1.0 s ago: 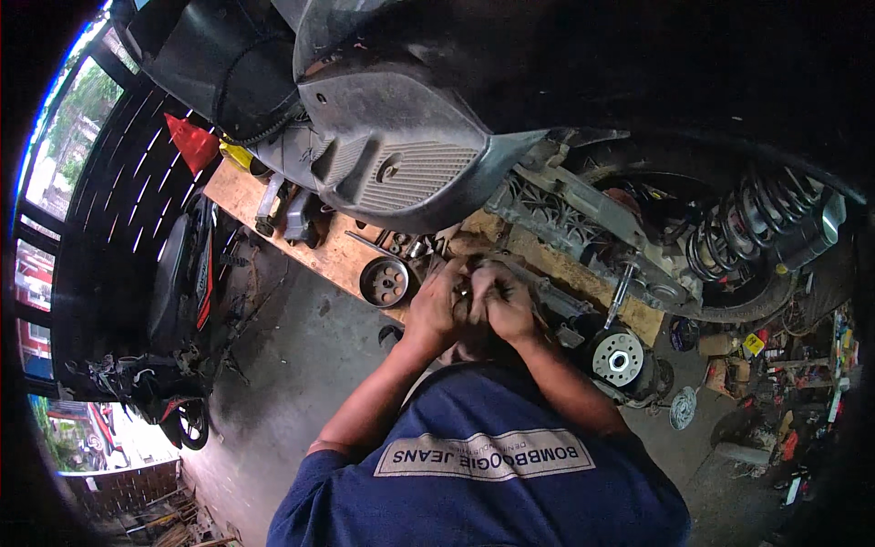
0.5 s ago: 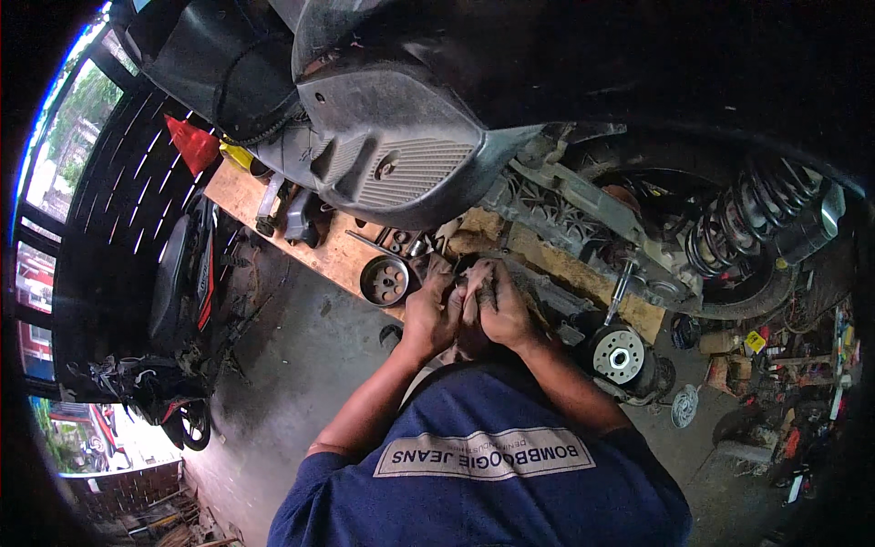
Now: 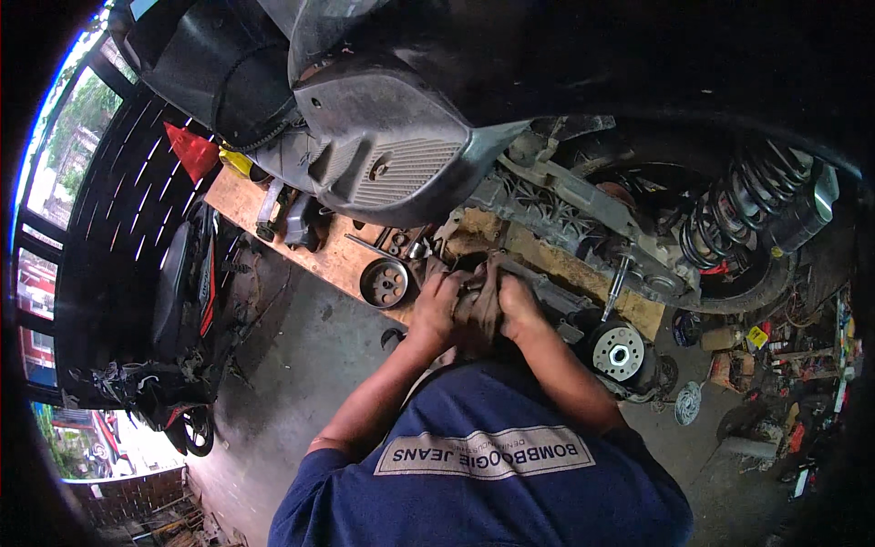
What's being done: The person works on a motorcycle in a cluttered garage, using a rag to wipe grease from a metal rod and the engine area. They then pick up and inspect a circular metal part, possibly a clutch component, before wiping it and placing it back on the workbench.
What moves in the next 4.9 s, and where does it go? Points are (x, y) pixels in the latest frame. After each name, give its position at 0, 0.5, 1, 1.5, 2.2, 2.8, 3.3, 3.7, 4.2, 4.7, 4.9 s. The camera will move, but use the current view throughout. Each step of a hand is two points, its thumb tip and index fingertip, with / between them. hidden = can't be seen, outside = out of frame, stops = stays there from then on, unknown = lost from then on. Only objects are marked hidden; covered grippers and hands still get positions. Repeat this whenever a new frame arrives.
dirty brown rag: (474, 312) (453, 315) (453, 316) (454, 312) (454, 309) (450, 311) (452, 304) (452, 308) stops
left hand: (467, 296)/(460, 275) (427, 217)/(418, 205) (432, 211)/(417, 199) (429, 212)/(421, 197) (434, 196)/(424, 182) (445, 189)/(435, 182) (444, 185)/(442, 189) (446, 190)/(447, 178) (454, 185)/(436, 165) (450, 186)/(425, 166) (462, 200)/(450, 181)
right hand: (496, 265)/(476, 266) (491, 273)/(485, 266) (489, 273)/(484, 265) (480, 275)/(478, 260) (482, 268)/(474, 240) (469, 271)/(465, 252) (475, 279)/(472, 264) (473, 284)/(471, 265) (473, 287)/(469, 269) (466, 289)/(464, 272) (475, 285)/(472, 268)

